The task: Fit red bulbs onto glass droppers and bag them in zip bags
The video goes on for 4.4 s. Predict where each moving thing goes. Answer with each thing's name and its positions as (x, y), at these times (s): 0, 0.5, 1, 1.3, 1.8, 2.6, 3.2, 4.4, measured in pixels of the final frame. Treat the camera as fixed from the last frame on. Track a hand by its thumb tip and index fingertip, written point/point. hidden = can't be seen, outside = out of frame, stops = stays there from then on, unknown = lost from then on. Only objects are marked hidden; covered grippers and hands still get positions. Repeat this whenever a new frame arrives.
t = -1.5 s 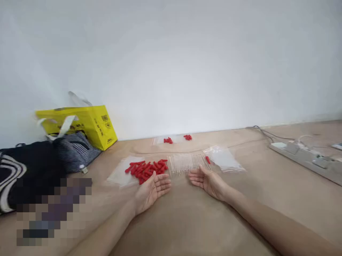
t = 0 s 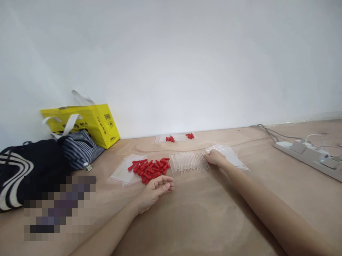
red rubber bulb: hidden (187, 170) (184, 176) (190, 182) (191, 177) stops
glass dropper tube: hidden (181, 169) (179, 167) (176, 174) (178, 176) stops
left hand: (172, 186)/(172, 183) (182, 175)/(181, 170) (177, 175)/(178, 173) (173, 178)/(173, 181) (174, 180)/(177, 180) (175, 181)/(177, 181) (175, 180)/(177, 180) (176, 178)/(179, 178)
right hand: (205, 155)/(208, 160) (185, 159)/(188, 168) (184, 170)/(188, 171) (193, 183)/(191, 184) (192, 179)/(190, 179) (190, 180)/(187, 179) (189, 181)/(184, 179) (189, 177)/(185, 178)

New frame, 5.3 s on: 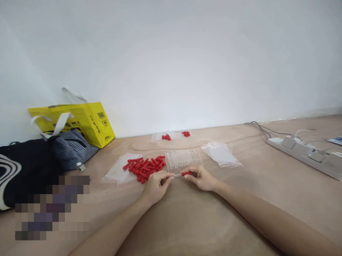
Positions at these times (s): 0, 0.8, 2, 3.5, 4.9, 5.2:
red rubber bulb: (186, 174) (188, 173) (187, 177) (200, 144) (199, 149) (199, 149)
glass dropper tube: (177, 175) (178, 174) (178, 179) (205, 152) hidden hidden
left hand: (173, 177)/(176, 177) (175, 177)/(177, 177) (174, 180)/(178, 180) (169, 174)/(170, 170) (160, 165)/(159, 166) (166, 178)/(167, 179)
right hand: (184, 177)/(181, 177) (181, 176)/(181, 175) (182, 181)/(183, 182) (201, 150)/(201, 154) (199, 152)/(202, 155) (194, 161)/(196, 164)

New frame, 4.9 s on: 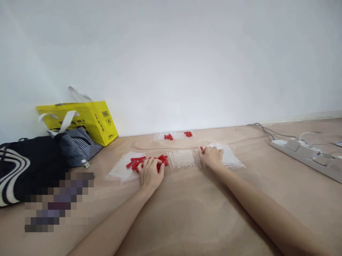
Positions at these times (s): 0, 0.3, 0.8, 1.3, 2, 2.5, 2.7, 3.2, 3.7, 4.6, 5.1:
red rubber bulb: hidden (172, 175) (174, 177) (173, 173) (174, 178) (176, 179) (177, 179) (175, 177) (177, 171) (199, 150) (200, 149)
glass dropper tube: hidden hidden (184, 174) (182, 174) (182, 176) (183, 178) (183, 179) (183, 177) (185, 173) (204, 157) (204, 157)
left hand: (162, 164)/(161, 165) (168, 177)/(169, 178) (175, 178)/(177, 179) (174, 174)/(176, 174) (175, 177)/(177, 180) (177, 179)/(178, 182) (178, 180)/(179, 184) (176, 179)/(177, 179) (174, 176)/(176, 171) (163, 162)/(167, 160) (166, 163)/(169, 164)
right hand: (201, 152)/(203, 155) (196, 161)/(198, 164) (190, 174)/(188, 176) (188, 177)/(186, 178) (189, 177)/(185, 181) (188, 177)/(185, 181) (188, 178)/(184, 182) (188, 177)/(185, 178) (190, 174)/(189, 175) (202, 155)/(204, 158) (200, 156)/(203, 159)

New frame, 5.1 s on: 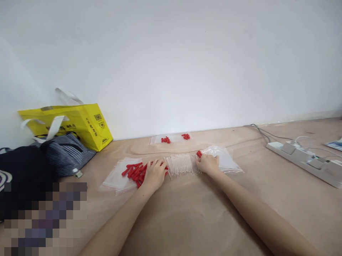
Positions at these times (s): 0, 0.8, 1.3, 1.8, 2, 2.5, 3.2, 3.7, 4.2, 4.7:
red rubber bulb: hidden (172, 182) (175, 182) (174, 181) (175, 184) (176, 185) (177, 184) (178, 186) (196, 151) (199, 154)
glass dropper tube: hidden (187, 178) (183, 180) (182, 182) (182, 183) (183, 184) (184, 183) (185, 185) (203, 157) (203, 161)
left hand: (165, 170)/(167, 170) (174, 184)/(176, 182) (175, 182)/(178, 180) (174, 181)/(177, 182) (175, 183)/(178, 186) (177, 185)/(178, 189) (177, 185)/(180, 183) (178, 186)/(181, 188) (166, 178)/(166, 169) (165, 171)/(167, 167)
right hand: (199, 160)/(202, 163) (191, 178)/(188, 179) (188, 182)/(185, 183) (187, 184)/(183, 186) (188, 183)/(184, 185) (187, 184)/(183, 187) (186, 183)/(186, 184) (186, 184)/(185, 187) (204, 160)/(202, 162) (205, 158)/(206, 160)

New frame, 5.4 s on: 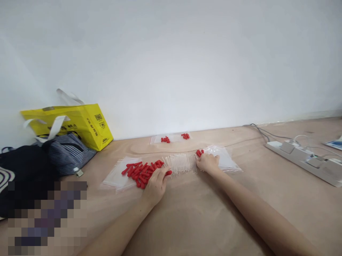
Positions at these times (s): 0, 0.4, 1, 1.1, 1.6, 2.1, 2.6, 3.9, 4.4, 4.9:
red rubber bulb: (168, 173) (169, 186) (169, 180) (170, 180) (172, 183) (174, 185) (171, 182) (198, 154) stops
glass dropper tube: hidden (189, 173) (177, 180) (178, 180) (178, 183) (180, 184) (180, 181) (202, 161) hidden hidden
red rubber bulb: hidden (165, 173) (165, 173) (165, 173) (165, 173) (165, 173) (165, 173) (166, 175) (171, 178) (169, 180)
left hand: (168, 176)/(171, 170) (170, 186)/(170, 188) (170, 181)/(174, 181) (171, 181)/(173, 182) (173, 184)/(174, 186) (175, 185)/(176, 188) (173, 183)/(174, 184) (165, 176)/(165, 175) (170, 180)/(173, 179) (171, 181)/(171, 180)
right hand: (199, 158)/(201, 162) (191, 173)/(189, 175) (185, 183)/(179, 182) (184, 184)/(178, 183) (189, 184)/(182, 187) (185, 184)/(181, 186) (184, 182)/(180, 182) (203, 157)/(205, 160) (200, 159)/(202, 162) (194, 167)/(191, 168)

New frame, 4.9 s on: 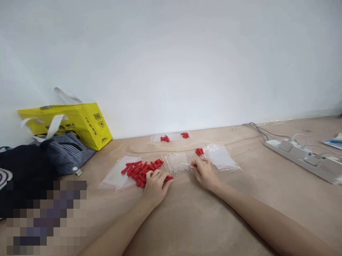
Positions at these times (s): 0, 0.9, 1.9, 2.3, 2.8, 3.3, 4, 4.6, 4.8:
red rubber bulb: (169, 178) (170, 177) (174, 181) (171, 182) (190, 153) (195, 153) stops
glass dropper tube: (188, 165) (178, 177) (180, 181) (180, 180) (197, 158) hidden hidden (199, 161) (199, 161)
left hand: (171, 179)/(171, 179) (171, 177)/(173, 178) (174, 182)/(176, 183) (174, 181)/(174, 184) (167, 178)/(164, 168) (159, 172)/(157, 167) (157, 169)/(158, 168) stops
right hand: (194, 166)/(191, 167) (184, 180)/(178, 178) (182, 180)/(180, 181) (182, 179)/(183, 182) (196, 160)/(197, 162) (197, 157)/(199, 160) (195, 158)/(197, 161) (192, 168)/(194, 171) (193, 170)/(194, 172)

